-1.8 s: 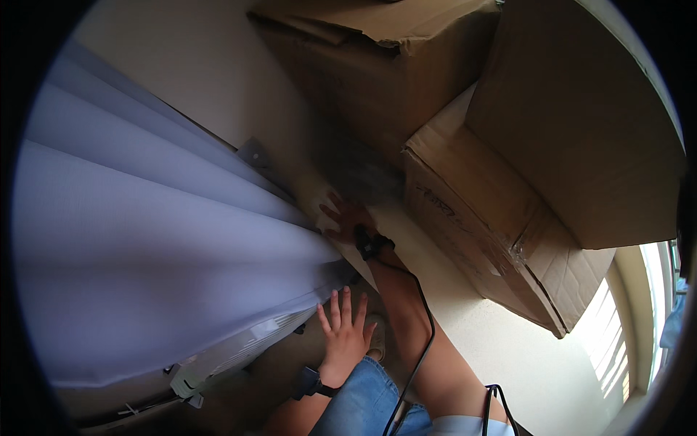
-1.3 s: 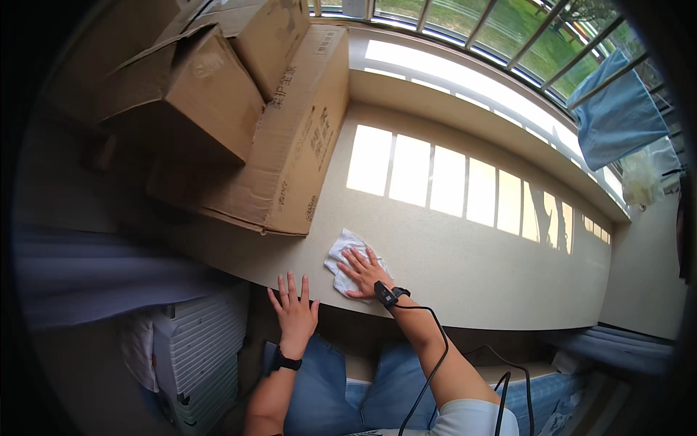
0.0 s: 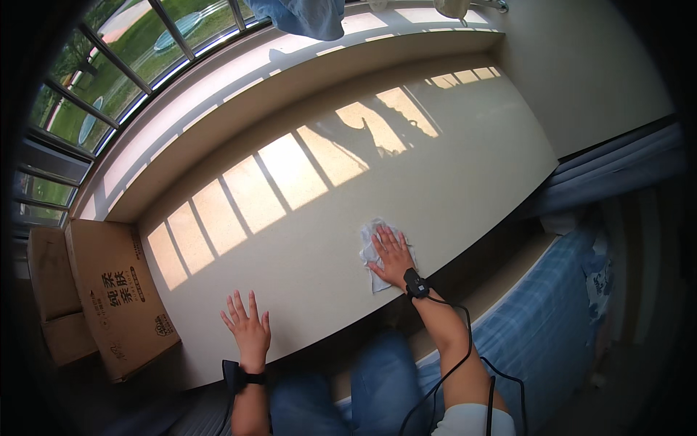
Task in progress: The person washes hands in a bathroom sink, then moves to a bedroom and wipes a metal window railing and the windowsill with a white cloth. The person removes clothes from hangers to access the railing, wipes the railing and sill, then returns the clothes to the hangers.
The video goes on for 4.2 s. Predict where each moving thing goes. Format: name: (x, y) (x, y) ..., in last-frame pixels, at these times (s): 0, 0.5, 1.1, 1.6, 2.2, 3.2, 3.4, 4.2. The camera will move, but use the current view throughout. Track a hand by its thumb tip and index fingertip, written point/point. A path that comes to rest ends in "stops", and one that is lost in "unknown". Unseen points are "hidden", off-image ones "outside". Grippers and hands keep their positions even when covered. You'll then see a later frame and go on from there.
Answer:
white cloth: (381, 252) (436, 161) (302, 263) (466, 86) (457, 87) (174, 246) (186, 267) (250, 267)
left hand: (264, 315)/(249, 293) (274, 295)/(254, 275) (288, 263)/(263, 246) (431, 152)/(419, 132) (404, 191)/(386, 174) (219, 313)/(195, 305) unknown
right hand: (370, 264)/(374, 235) (422, 162)/(437, 150) (312, 280)/(289, 263) (458, 88)/(461, 74) (446, 86)/(456, 77) (174, 264)/(162, 242) (197, 290)/(179, 273) (242, 288)/(238, 262)

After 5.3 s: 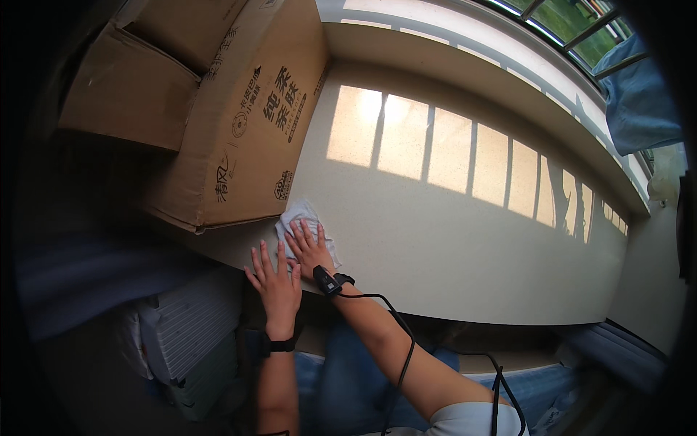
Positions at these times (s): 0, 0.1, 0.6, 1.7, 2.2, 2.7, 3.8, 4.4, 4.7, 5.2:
white cloth: (303, 232) (314, 259) (514, 295) (639, 279) (645, 247) (649, 256) (638, 191) (638, 189) stops
left hand: (296, 266)/(280, 243) (309, 267)/(295, 242) (479, 281)/(488, 257) (651, 268)/(647, 255) (651, 234)/(649, 228) (653, 239)/(652, 236) (613, 256)/(615, 250) (615, 256)/(618, 252) (610, 257)/(612, 253) (605, 257)/(607, 253)
right hand: (289, 260)/(288, 232) (310, 289)/(302, 261) (503, 306)/(513, 286) (648, 265)/(636, 262) (648, 254)/(643, 244) (652, 257)/(650, 250) (633, 187)/(638, 184) (641, 190)/(642, 182) (638, 179)/(640, 176) (612, 157)/(611, 145)

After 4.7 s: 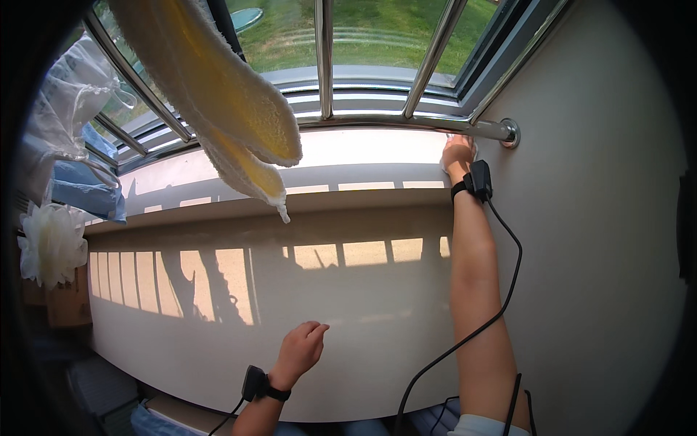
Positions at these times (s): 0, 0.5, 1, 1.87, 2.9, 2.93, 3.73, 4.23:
white cloth: (458, 149) (445, 148) (429, 146) (345, 163) (297, 131) (294, 132) (217, 159) hidden
left hand: (320, 336)/(326, 327) (289, 341)/(294, 334) (307, 346)/(313, 338) (255, 286)/(246, 262) (183, 305)/(175, 285) (182, 305)/(174, 286) (186, 314)/(178, 294) (173, 319)/(164, 301)
right hand: (449, 137)/(456, 127) (257, 172)/(253, 157) (426, 158)/(421, 138) (319, 179)/(325, 154) (285, 136)/(292, 125) (273, 140)/(278, 128) (232, 160)/(218, 148) (233, 159)/(234, 145)

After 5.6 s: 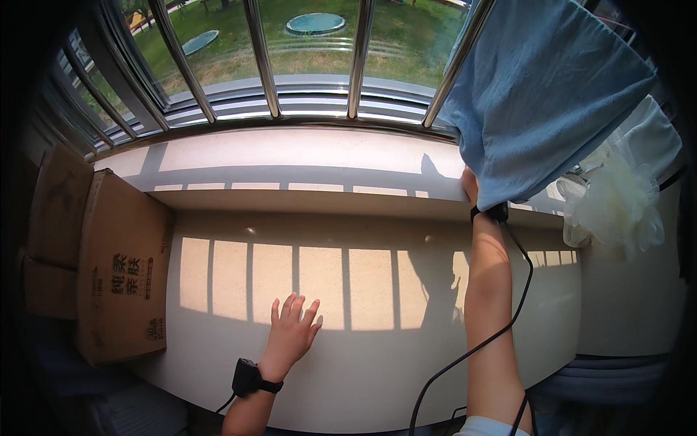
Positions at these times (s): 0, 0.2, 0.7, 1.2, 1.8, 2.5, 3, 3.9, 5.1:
white cloth: hidden (401, 151) (267, 201) (414, 179) (394, 204) (459, 172) (422, 203) (446, 177) (257, 146)
left hand: (317, 325)/(316, 303) (305, 325)/(302, 302) (279, 334)/(275, 311) (309, 337)/(307, 312) (301, 340)/(299, 317) (308, 344)/(306, 323) (327, 341)/(325, 320) (341, 346)/(339, 326) (239, 328)/(233, 305)
right hand: (470, 172)/(468, 159) (404, 155)/(396, 139) (299, 211)/(271, 204) (424, 176)/(416, 151) (406, 209)/(397, 185) (457, 182)/(456, 170) (435, 221)/(427, 204) (448, 196)/(446, 182) (269, 160)/(253, 151)

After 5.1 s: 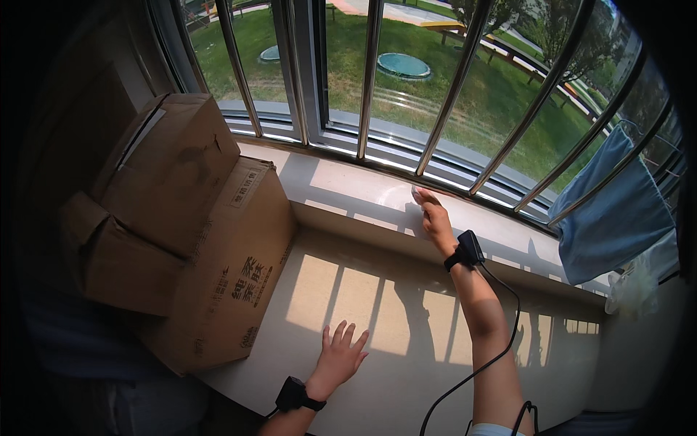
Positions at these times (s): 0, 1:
white cloth: (414, 196) (335, 176)
left hand: (365, 353)/(365, 332) (348, 337)/(347, 317)
right hand: (422, 212)/(410, 200) (346, 174)/(334, 162)

